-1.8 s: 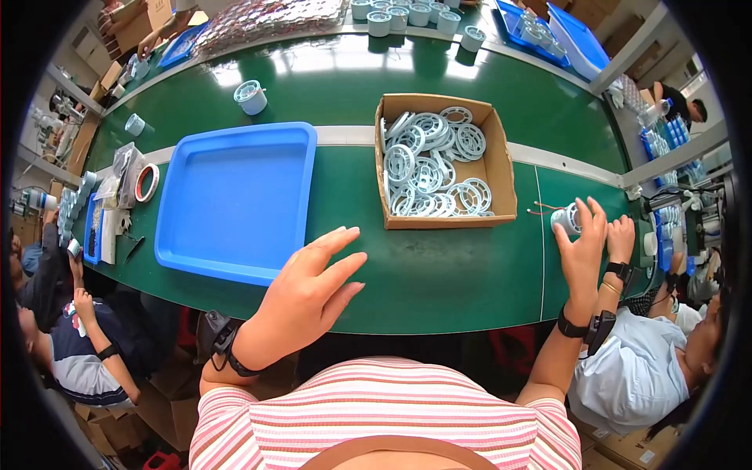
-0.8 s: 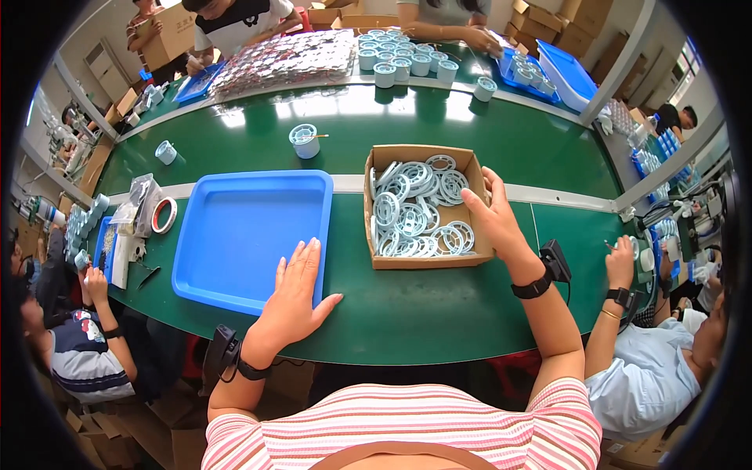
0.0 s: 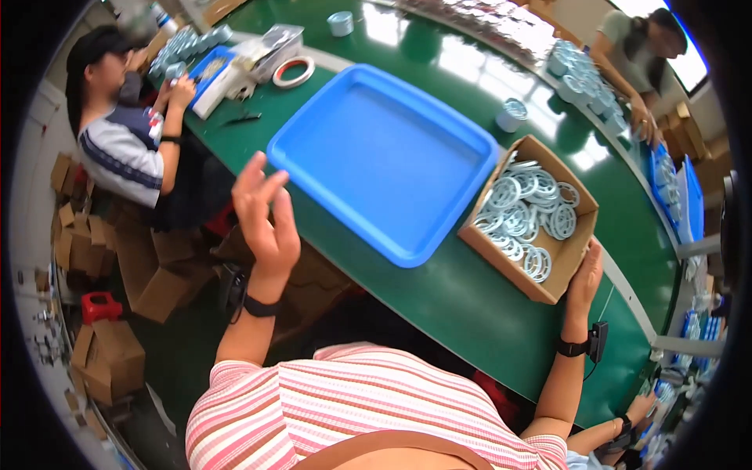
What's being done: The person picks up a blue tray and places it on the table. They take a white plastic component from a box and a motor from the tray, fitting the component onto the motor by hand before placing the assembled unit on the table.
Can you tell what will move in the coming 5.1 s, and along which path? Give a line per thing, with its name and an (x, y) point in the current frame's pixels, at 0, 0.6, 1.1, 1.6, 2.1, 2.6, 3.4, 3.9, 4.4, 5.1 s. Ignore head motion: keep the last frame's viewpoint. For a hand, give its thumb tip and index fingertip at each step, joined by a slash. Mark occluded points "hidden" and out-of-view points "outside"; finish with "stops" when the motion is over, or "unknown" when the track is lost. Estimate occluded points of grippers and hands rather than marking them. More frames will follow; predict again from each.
large empty cardboard box: (300, 288) (283, 275) (274, 265) (275, 267) (282, 273) (306, 288) (306, 288) (306, 288) hidden hidden
pale blue cylindrical housing: (511, 114) (511, 114) (511, 114) (511, 114) (511, 114) (511, 114) (511, 114) (511, 114) (632, 194) (602, 100)
left hand: (285, 191)/(283, 172) (278, 339)/(272, 343) (299, 321)/(280, 326) (326, 311)/(316, 319) (348, 296)/(344, 302) (397, 338)/(397, 341) (408, 264)/(406, 263) (475, 156)/(477, 152) (395, 70)/(392, 77) (406, 79)/(402, 89)
right hand: (596, 247)/(585, 231) (591, 252)/(578, 239) (590, 243)/(573, 233) (591, 238)/(574, 229) (592, 241)/(569, 262) (589, 241)/(567, 261) (598, 244)/(571, 260) (626, 223)/(635, 225) (604, 207)/(619, 195) (589, 104)/(605, 95)

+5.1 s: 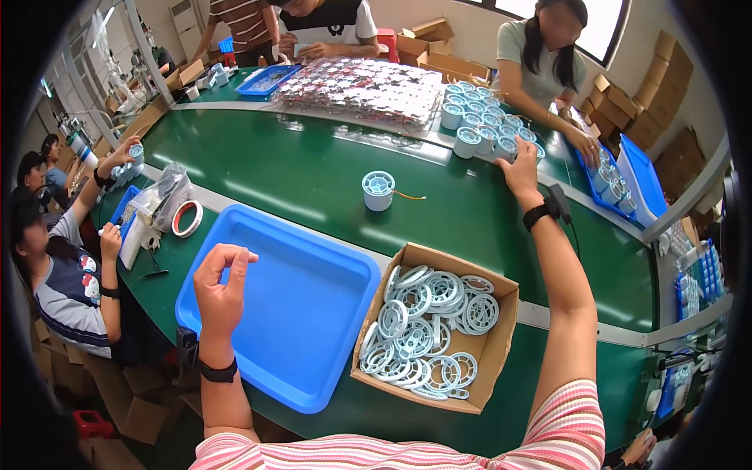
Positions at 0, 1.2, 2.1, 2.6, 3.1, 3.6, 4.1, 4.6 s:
light blue plastic tray: (282, 305) (282, 305) (282, 305) (282, 305) (267, 296) (229, 274) (485, 180) (632, 240)
dark blue plastic tray: (605, 182) (605, 182) (599, 190) (606, 218) (606, 256) (603, 317) (590, 385) (573, 401)
pale blue cylindrical housing: (377, 190) (511, 137) hidden hidden hidden hidden hidden hidden
pale blue wired motor unit: hidden hidden hidden hidden (621, 281) (618, 357) (586, 429) (565, 441)
pale blue wired motor unit: hidden hidden hidden hidden (608, 262) (606, 336) (579, 409) (557, 421)
pale blue wired motor unit: hidden hidden hidden hidden (598, 240) (598, 308) (575, 382) (554, 395)
pale blue wired motor unit: hidden hidden hidden hidden hidden (630, 328) (607, 403) (586, 417)
left hand: (244, 253)/(245, 262) (246, 244)/(252, 255) (233, 236)/(241, 248) (185, 272)/(172, 264) (185, 298)/(181, 295) (128, 291)/(135, 282) (302, 178)/(323, 199) (631, 262)/(626, 258)
right hand: (497, 149)/(515, 129) (495, 134)/(501, 130) (606, 213)/(605, 213) (619, 254)/(619, 246) (622, 302)/(620, 296) (615, 382)/(615, 379) (579, 449)/(587, 436) (558, 462)/(572, 444)

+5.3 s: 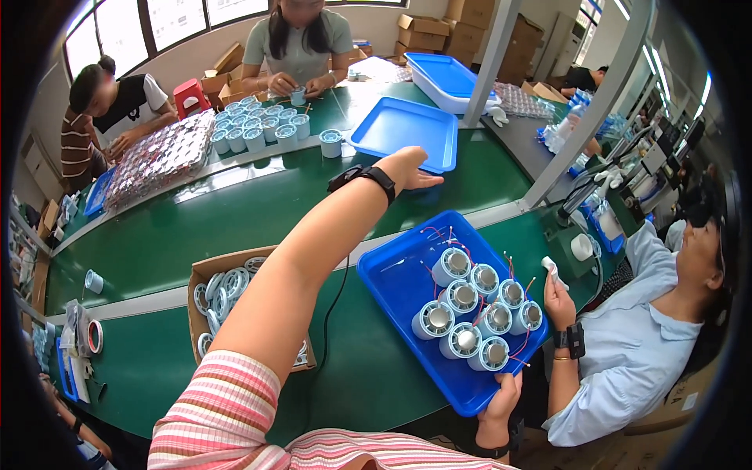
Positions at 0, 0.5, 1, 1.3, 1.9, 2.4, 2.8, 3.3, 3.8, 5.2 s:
cardboard box of plastic rings: (235, 300) (235, 300) (235, 300) (235, 300) (235, 300) (241, 338) (285, 339) (282, 339) hidden (263, 340)
light blue plastic tray: (405, 133) (291, 151) stops
dark blue plastic tray: (454, 308) (450, 303) (451, 300) (451, 301) (454, 312) (463, 317) (460, 310) (459, 274) (219, 382) (163, 387)
pale blue cylindrical housing: (331, 143) (351, 135) (321, 139) (290, 125) (159, 332) (168, 336) (202, 328) (201, 344) stops
pale blue wired motor unit: (489, 354) (485, 353) (482, 346) (478, 343) (493, 347) (505, 352) (508, 344) (535, 322) (354, 415) (178, 399)
pale blue wired motor unit: (461, 341) (456, 340) (454, 333) (452, 330) (463, 337) (474, 341) (476, 335) (498, 313) (269, 438) (164, 405)
pale blue wired motor unit: (434, 320) (429, 318) (426, 312) (426, 310) (433, 319) (443, 325) (442, 317) (454, 294) (209, 434) (147, 411)
pale blue wired motor unit: (495, 320) (492, 317) (490, 311) (488, 309) (495, 316) (503, 321) (504, 312) (530, 277) (276, 367) (157, 371)
left hand: (424, 150)/(427, 160) (341, 142)/(353, 128) (326, 135)/(324, 115) (299, 134)/(289, 105) (166, 345)/(151, 313) (178, 345)/(167, 320) (214, 354)/(195, 311) (262, 415)/(254, 399) (100, 433)/(118, 389) (111, 417)/(100, 409)
right hand: (500, 372)/(504, 346) (502, 367)/(508, 343) (500, 364)/(506, 339) (503, 362)/(508, 339) (502, 374)/(505, 349) (504, 386)/(504, 370) (504, 383)/(501, 370) (530, 365)/(525, 357) (370, 421)/(350, 388) (240, 448)/(215, 431)

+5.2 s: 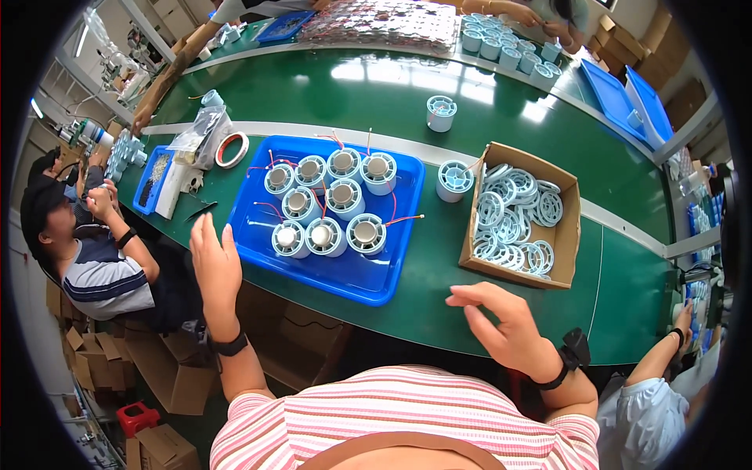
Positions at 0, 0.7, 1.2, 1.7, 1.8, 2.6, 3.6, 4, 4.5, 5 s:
pale blue cylindrical housing: (441, 113) (468, 125) (469, 167) stops
pale blue wired motor unit: (365, 234) (365, 234) (365, 234) (377, 237) (373, 232) (472, 313) (469, 302) (487, 307) (493, 307) (494, 306)
white spoked plastic ring: hidden hidden hidden hidden hidden (512, 185) (523, 306) (513, 308) (501, 303) (499, 303)
left hand: (226, 227)/(209, 214) (463, 135)/(476, 114) (474, 165)/(470, 140) (370, 255)/(396, 244) (362, 251)/(392, 236) (470, 334)/(492, 298) (477, 320)/(484, 279) (492, 327)/(502, 288) (485, 323)/(497, 286) (493, 298)/(492, 286)
right hand: (472, 309)/(458, 282) (547, 327)/(531, 345) (556, 326)/(539, 344) (595, 302)/(576, 318) (592, 285)/(575, 298) (495, 201)/(500, 187) (513, 321)/(537, 291) (495, 330)/(532, 279) (485, 324)/(517, 276) (488, 322)/(513, 280)

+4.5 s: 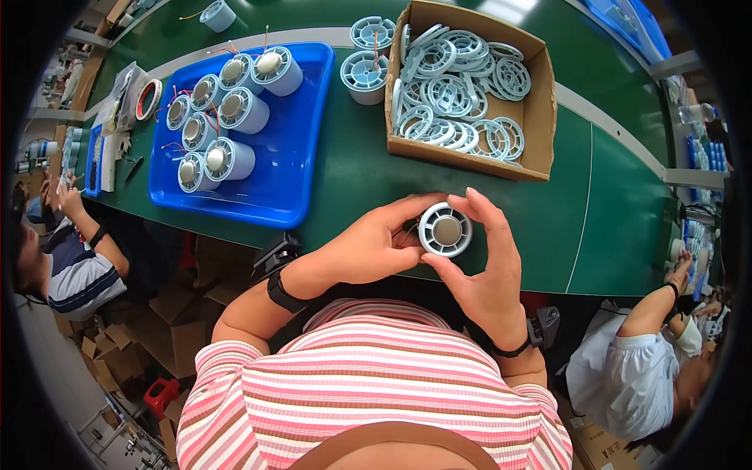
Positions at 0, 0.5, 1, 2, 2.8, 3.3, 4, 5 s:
pale blue wired motor unit: (443, 230) (444, 229) (529, 232) (618, 205) stops
pale blue wired motor unit: (229, 160) (229, 160) (229, 160) (389, 218) (399, 217) (438, 225) (436, 223) (599, 204)
pale blue wired motor unit: (196, 173) (196, 173) (196, 173) (196, 173) (196, 173) (196, 173) (196, 173) (228, 177)
white spoked plastic ring: (445, 229) (445, 229) (535, 232) (625, 205) stops
white spoked plastic ring: hidden hidden hidden (510, 98) (462, 228) (440, 222) (437, 223) (609, 204)
left hand: (431, 253)/(448, 199) (438, 220)/(443, 199) (311, 201)/(310, 167) (388, 246)/(403, 192) (407, 252)/(416, 185) (434, 253)/(448, 194) (430, 230)/(440, 193) (237, 208)/(214, 151)
right hand: (429, 255)/(469, 189) (435, 252)/(464, 194) (522, 248)/(545, 212) (535, 97)/(532, 84) (475, 249)/(473, 205) (427, 255)/(457, 188) (429, 250)/(448, 194) (498, 146)/(498, 136)

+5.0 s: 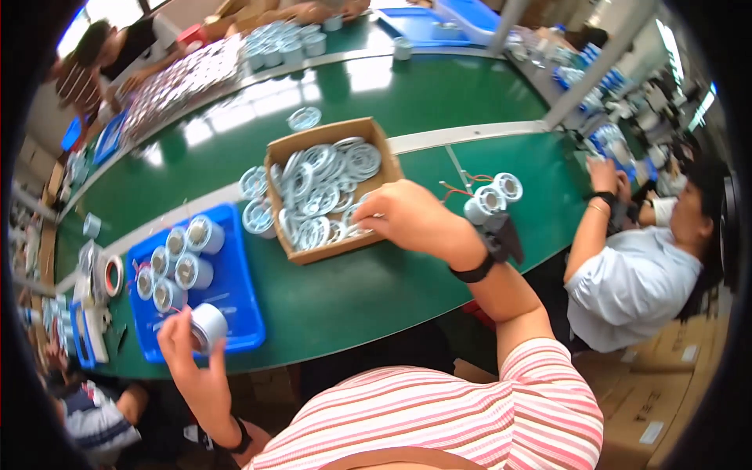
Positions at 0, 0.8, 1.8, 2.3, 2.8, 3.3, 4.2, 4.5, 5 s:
pale blue wired motor unit: (204, 328) (339, 279) (332, 295) (328, 307) (330, 308) (330, 312) (450, 214) stops
pale blue wired motor unit: (193, 271) (193, 271) (193, 271) (193, 271) (193, 271) (193, 271) (201, 291) (245, 304) (336, 315)
white spoked plastic ring: (356, 220) (399, 257) (379, 283) (377, 286) (343, 306) (349, 307) (452, 223) (484, 194) (484, 194)
left hand: (218, 345)/(189, 312) (331, 314)/(322, 262) (349, 317)/(332, 275) (346, 326)/(338, 283) (352, 324)/(345, 282) (340, 311)/(344, 284) (198, 312)/(198, 274) (247, 330)/(235, 289) (343, 330)/(332, 289)
right hand: (364, 226)/(362, 219) (400, 253)/(395, 238) (387, 309)/(383, 250) (382, 311)/(367, 269) (350, 323)/(331, 282) (353, 328)/(332, 292) (432, 193)/(427, 176) (367, 212)/(367, 201) (358, 208)/(364, 199)

